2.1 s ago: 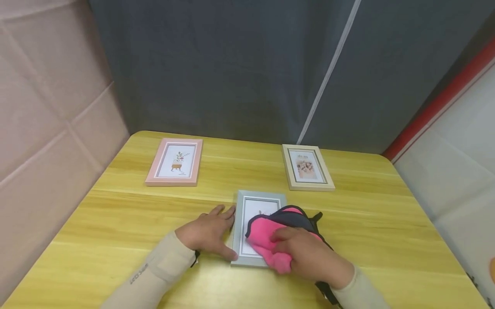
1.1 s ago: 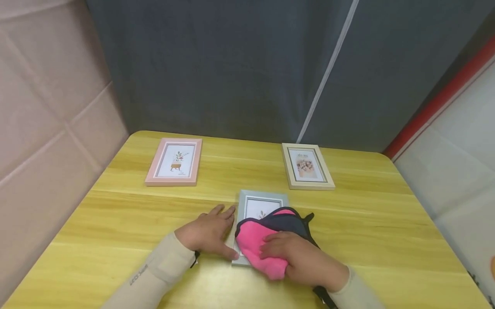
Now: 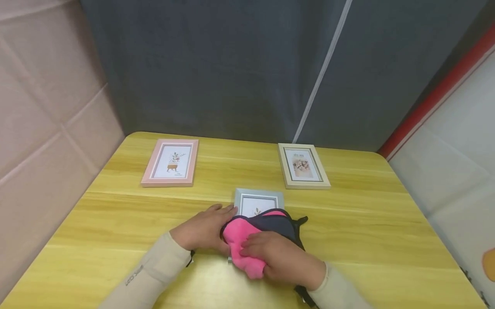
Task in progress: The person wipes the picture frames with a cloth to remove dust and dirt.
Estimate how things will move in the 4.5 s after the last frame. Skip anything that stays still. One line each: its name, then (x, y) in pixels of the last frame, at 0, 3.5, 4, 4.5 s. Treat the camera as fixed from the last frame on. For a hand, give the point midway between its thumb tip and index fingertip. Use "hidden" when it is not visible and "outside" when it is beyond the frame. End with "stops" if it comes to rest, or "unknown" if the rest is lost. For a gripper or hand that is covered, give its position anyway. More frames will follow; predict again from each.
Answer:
pink and dark gray cleaning cloth: (256, 238) hidden (360, 204) (360, 204)
light blue picture frame: (258, 225) (249, 166) stops
pink picture frame: (172, 162) (180, 214) (228, 242) (254, 236)
left hand: (236, 232) (154, 212) (203, 230) (226, 198)

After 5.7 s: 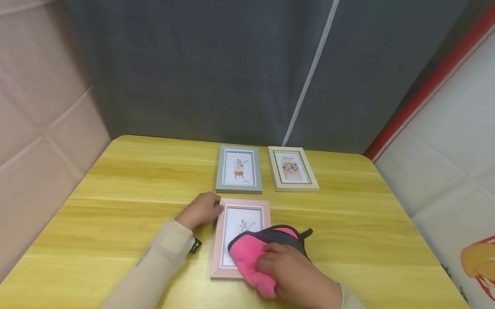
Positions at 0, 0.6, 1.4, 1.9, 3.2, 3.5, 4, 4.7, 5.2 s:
pink and dark gray cleaning cloth: (262, 252) (262, 222) (257, 253) (260, 233) (258, 244) (259, 221) (267, 206) stops
right hand: (262, 281) (258, 246) (261, 275) (262, 257) (261, 270) (260, 243) (268, 218) (261, 222) (258, 225)

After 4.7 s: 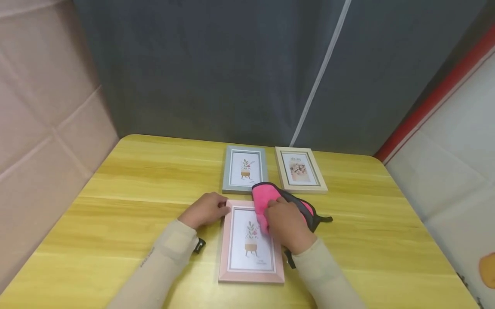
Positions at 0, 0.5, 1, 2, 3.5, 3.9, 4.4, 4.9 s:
pink and dark gray cleaning cloth: (277, 204) (274, 206) (272, 208) (252, 207) (272, 207) (252, 205) (265, 205) (267, 204)
left hand: (226, 213) (226, 214) (226, 213) (226, 214) (228, 254) stops
right hand: (268, 224) (265, 227) (263, 229) (245, 231) (267, 227) (244, 227) (264, 223) (261, 224)

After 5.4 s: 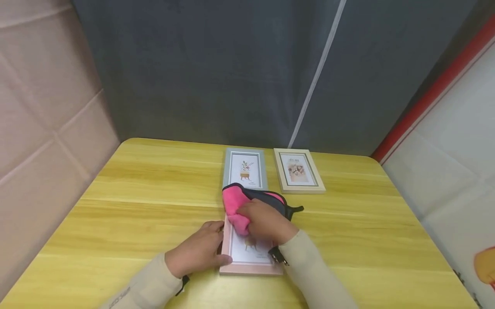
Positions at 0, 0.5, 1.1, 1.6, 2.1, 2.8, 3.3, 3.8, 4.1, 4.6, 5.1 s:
pink and dark gray cleaning cloth: (250, 204) (269, 206) (247, 205) (252, 194) (245, 210) (249, 247) (248, 232) (244, 210) (247, 234) (246, 244) (245, 208)
left hand: (229, 248) (228, 248) (226, 251) (227, 252) (225, 251) (221, 259) (223, 262) (224, 252) (222, 261) (219, 265) (225, 253)
right hand: (241, 227) (265, 227) (238, 228) (246, 205) (233, 226) (232, 274) (232, 255) (234, 230) (245, 259) (235, 273) (236, 234)

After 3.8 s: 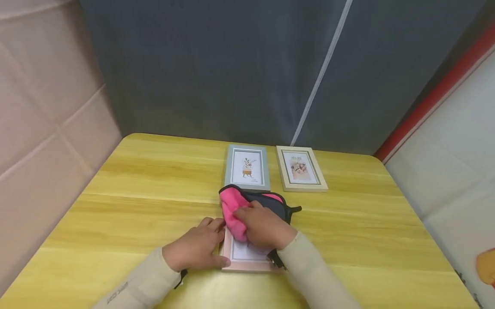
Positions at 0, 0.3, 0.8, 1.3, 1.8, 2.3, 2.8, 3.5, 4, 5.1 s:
pink and dark gray cleaning cloth: (247, 208) (250, 232) (249, 242) (248, 206) (249, 232) (249, 234) (249, 211) (254, 246) (261, 247) (265, 245)
left hand: (227, 249) (224, 258) (222, 262) (227, 250) (223, 259) (224, 261) (227, 250) (231, 238) stops
right hand: (237, 227) (248, 256) (237, 270) (239, 231) (247, 257) (240, 262) (244, 238) (242, 271) (260, 275) (262, 274)

